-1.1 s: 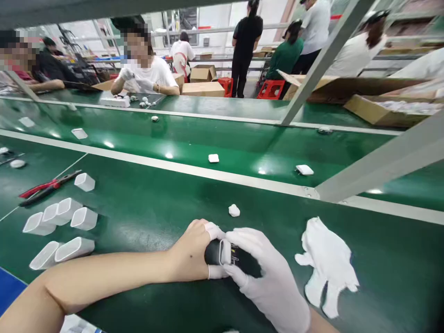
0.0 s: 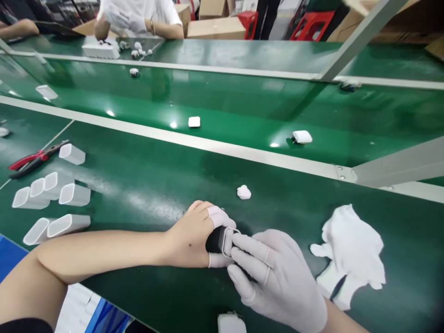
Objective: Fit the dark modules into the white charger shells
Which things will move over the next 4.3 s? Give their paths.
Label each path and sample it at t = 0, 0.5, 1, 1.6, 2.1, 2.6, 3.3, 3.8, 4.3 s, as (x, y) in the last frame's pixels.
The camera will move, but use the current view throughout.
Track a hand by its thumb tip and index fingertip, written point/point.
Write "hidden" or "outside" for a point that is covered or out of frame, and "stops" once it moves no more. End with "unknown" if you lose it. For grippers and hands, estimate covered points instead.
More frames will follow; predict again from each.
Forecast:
white charger shell: (226, 241) (227, 240) (222, 262) (225, 284) (227, 280) (233, 284) (234, 277) (238, 251) (246, 301)
dark module with white pad: (231, 243) (232, 240) (230, 252) (228, 276) hidden hidden hidden hidden hidden
left hand: (232, 258)/(235, 230) (230, 258)/(234, 230) (224, 274)/(229, 250) (232, 326)/(233, 263) (233, 308)/(223, 262) (230, 271)/(211, 270) (235, 269)/(212, 278) (231, 264)/(227, 231) (222, 289)/(243, 247)
right hand: (235, 256)/(229, 253) (253, 247)/(244, 245) (221, 269)/(218, 268) (222, 287)/(236, 296) (224, 284)/(223, 293) (236, 321)/(237, 289) (241, 270)/(229, 284) (234, 281)/(241, 231) (249, 273)/(237, 299)

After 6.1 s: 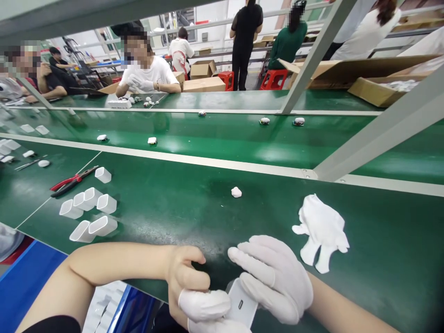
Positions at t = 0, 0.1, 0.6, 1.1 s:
white charger shell: (241, 304) (240, 302) (232, 258) (233, 244)
right hand: (233, 284)/(238, 283) (237, 275)/(237, 280) (230, 259)/(226, 231) (233, 251)/(232, 241)

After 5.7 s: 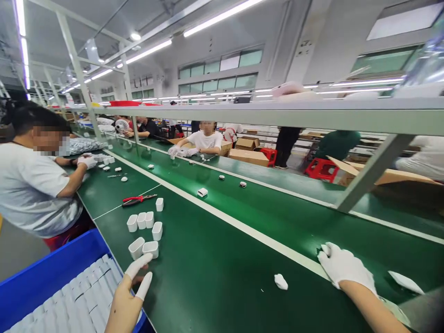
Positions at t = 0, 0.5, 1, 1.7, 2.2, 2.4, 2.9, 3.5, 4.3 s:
white charger shell: (137, 249) (147, 246) (219, 261) (272, 296) (273, 303) (273, 306) (272, 312) stops
dark module with white pad: (323, 250) (314, 260) (299, 277) (296, 318) (293, 304) (305, 307) (296, 314) (299, 308) (294, 299)
left hand: (152, 270)/(149, 256) (159, 252)/(160, 240) (218, 268)/(219, 257) (265, 306)/(277, 289) (258, 312)/(283, 300) (262, 317)/(279, 304) outside/(266, 302) stops

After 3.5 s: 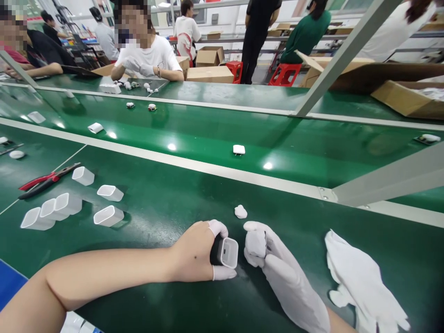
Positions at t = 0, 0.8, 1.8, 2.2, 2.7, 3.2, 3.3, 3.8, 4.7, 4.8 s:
white charger shell: (228, 253) (228, 252) (227, 252) (225, 252) (225, 252) (227, 253) (227, 253) (227, 259) stops
dark module with white pad: (255, 244) (250, 239) (231, 254) (230, 253) (229, 252) (231, 252) (232, 253) (237, 260) stops
left hand: (231, 273)/(224, 243) (230, 273)/(225, 243) (229, 270)/(225, 249) (228, 268)/(225, 249) (233, 272)/(234, 247) (229, 269)/(227, 249) (228, 269)/(225, 249) (229, 277)/(228, 252) (224, 274)/(226, 255) (224, 273)/(226, 256)
right hand: (264, 244)/(252, 240) (259, 237)/(243, 215) (232, 259)/(226, 236) (233, 258)/(223, 238) (236, 268)/(229, 263) (229, 261)/(231, 238) (228, 259)/(228, 238) (236, 265)/(236, 243) (240, 263)/(233, 239) (242, 263)/(233, 239)

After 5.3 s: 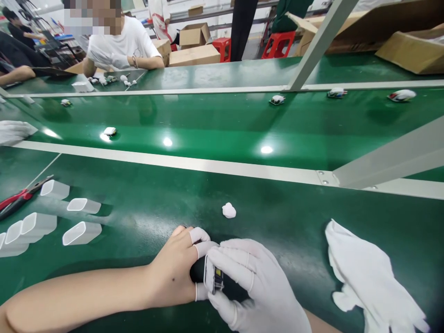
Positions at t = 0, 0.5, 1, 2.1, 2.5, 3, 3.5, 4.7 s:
white charger shell: (209, 274) (208, 275) (209, 273) (211, 271) (208, 269) (205, 280) (201, 279) (212, 269)
left hand: (212, 281)/(217, 262) (213, 281)/(215, 263) (213, 283)/(215, 263) (215, 283)/(222, 254) (220, 287)/(220, 254) (213, 302)/(225, 255) (211, 301)/(224, 254) (210, 291)/(222, 255)
right hand: (224, 273)/(205, 264) (221, 278)/(207, 257) (223, 275)/(211, 265) (219, 282)/(211, 282) (226, 269)/(214, 285) (210, 317)/(201, 288) (199, 305)/(202, 296) (226, 280)/(215, 281)

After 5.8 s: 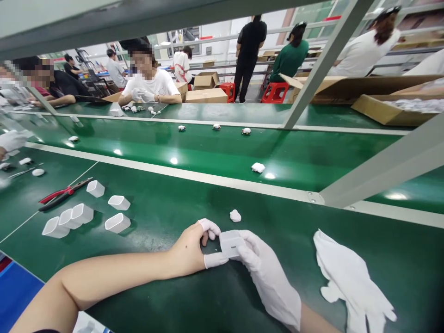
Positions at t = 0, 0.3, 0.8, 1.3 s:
right hand: (233, 240)/(229, 240) (234, 238)/(226, 247) (230, 238)/(220, 239) (225, 248)/(221, 239)

